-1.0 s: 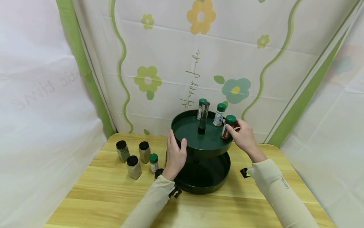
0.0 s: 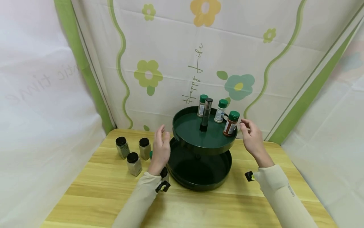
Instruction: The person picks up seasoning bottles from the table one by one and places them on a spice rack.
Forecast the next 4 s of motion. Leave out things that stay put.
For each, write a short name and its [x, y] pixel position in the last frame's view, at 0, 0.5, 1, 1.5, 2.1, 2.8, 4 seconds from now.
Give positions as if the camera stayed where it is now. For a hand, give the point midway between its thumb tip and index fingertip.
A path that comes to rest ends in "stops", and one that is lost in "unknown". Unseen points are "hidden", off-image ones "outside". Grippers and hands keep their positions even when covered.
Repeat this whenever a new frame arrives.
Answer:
black-capped jar of pale powder: [164, 175] [164, 175] [164, 175] [164, 179] [164, 178] [165, 177] [173, 157]
left hand: [166, 128] [161, 138] [164, 157] [166, 171] [163, 176] [163, 173] [175, 156]
right hand: [243, 122] [248, 137] [238, 150] [232, 154] stops

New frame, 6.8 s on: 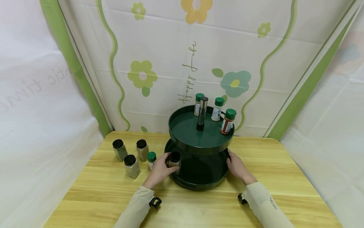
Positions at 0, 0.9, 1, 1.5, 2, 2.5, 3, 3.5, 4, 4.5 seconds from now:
black-capped jar of pale powder: [175, 162] [179, 173] stops
left hand: [176, 161] [163, 154] [161, 153] [157, 152] [154, 153] [156, 155] [156, 157] stops
right hand: [229, 153] [229, 151] [229, 151] [228, 150] [228, 151] [228, 150] [227, 150] [226, 153] [229, 161] [230, 159]

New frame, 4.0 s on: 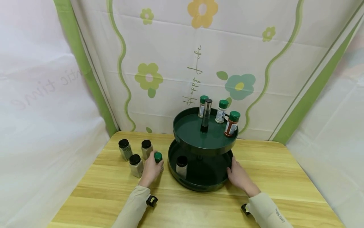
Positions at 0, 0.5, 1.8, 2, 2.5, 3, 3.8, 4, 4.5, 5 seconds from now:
small green-capped white bottle: [159, 160] [159, 160] [160, 154] [161, 153] [168, 153] [171, 154] [174, 158] stops
left hand: [159, 157] [160, 159] [162, 153] [163, 151] [170, 151] [174, 152] [176, 158] stops
right hand: [233, 163] [233, 161] [232, 155] stops

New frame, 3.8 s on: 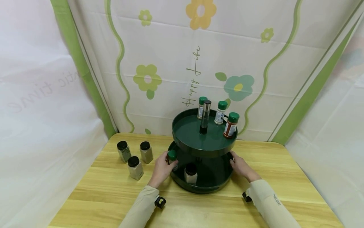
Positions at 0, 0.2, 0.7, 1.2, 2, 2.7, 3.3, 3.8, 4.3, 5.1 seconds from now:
small green-capped white bottle: [173, 160] [173, 159] [173, 160] [174, 161] [172, 167] [178, 175] stops
black-capped jar of beige powder: [135, 168] [135, 168] [135, 168] [135, 168] [135, 168] [135, 168] [135, 170] [135, 170] [136, 169] [146, 167]
left hand: [175, 160] [176, 160] [176, 161] [176, 161] [170, 161] [147, 155] [135, 158] [133, 164] [134, 167] [146, 165]
right hand: [231, 156] [231, 156] [230, 156] [230, 156] [230, 155] [230, 155] [232, 165] [232, 169] [232, 169] [233, 164]

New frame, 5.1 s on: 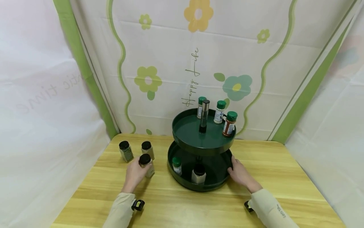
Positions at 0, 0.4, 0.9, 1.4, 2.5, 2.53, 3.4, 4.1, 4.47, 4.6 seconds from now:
black-capped jar of beige powder: [147, 165] [150, 160] [156, 156] [164, 153] [171, 153] [171, 152] [173, 155] [174, 157] stops
left hand: [147, 164] [152, 159] [157, 155] [166, 153] [174, 153] [174, 153] [176, 158] [178, 160] stops

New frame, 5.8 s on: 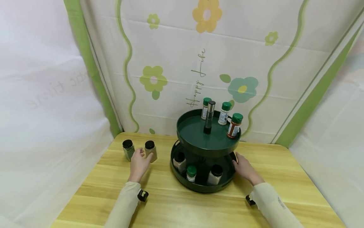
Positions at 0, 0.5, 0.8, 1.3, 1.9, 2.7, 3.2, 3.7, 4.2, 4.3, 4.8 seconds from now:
black-capped jar of tan spice: [151, 151] [151, 151] [151, 151] [151, 150] [152, 151] [161, 151] [165, 150] [168, 148] [172, 148] [172, 148] [177, 148]
left hand: [146, 152] [146, 146] [148, 144] [151, 147] [153, 150] [162, 151] [167, 150] [171, 149] [175, 149] [175, 149] [179, 150]
right hand: [236, 157] [236, 164] [235, 167] [235, 168] [236, 163] [235, 158] [235, 156] stops

